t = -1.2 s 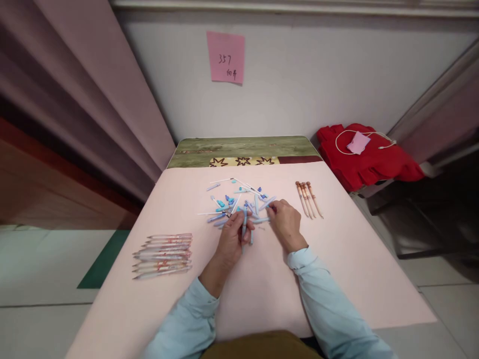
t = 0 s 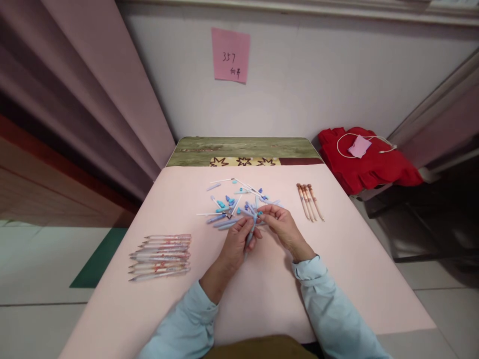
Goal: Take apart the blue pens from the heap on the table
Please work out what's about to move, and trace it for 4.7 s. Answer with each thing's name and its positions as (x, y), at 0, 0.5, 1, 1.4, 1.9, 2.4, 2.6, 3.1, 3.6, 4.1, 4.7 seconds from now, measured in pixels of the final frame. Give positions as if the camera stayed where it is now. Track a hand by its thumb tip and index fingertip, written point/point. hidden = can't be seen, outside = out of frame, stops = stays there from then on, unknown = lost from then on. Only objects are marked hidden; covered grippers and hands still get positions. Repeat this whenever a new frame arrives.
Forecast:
small white pen part: (260, 214) (261, 213) (261, 217) (261, 221) (278, 210) (273, 211) (272, 206) (262, 216) (260, 217) (257, 217) (254, 215)
left hand: (254, 220)/(259, 223) (255, 220)/(260, 224) (258, 222)/(263, 226) (258, 222)/(262, 227) (249, 218)/(258, 222) (254, 231)/(261, 232) (252, 228)/(258, 228) (255, 223)/(259, 225) stops
right hand: (260, 216)/(259, 212) (261, 217)/(262, 211) (261, 218)/(259, 212) (259, 223)/(258, 219) (273, 210)/(272, 203) (270, 207)/(271, 204) (270, 206)/(271, 201) (265, 212)/(262, 211) (263, 214)/(260, 211) (259, 218)/(252, 217) (260, 220)/(254, 214)

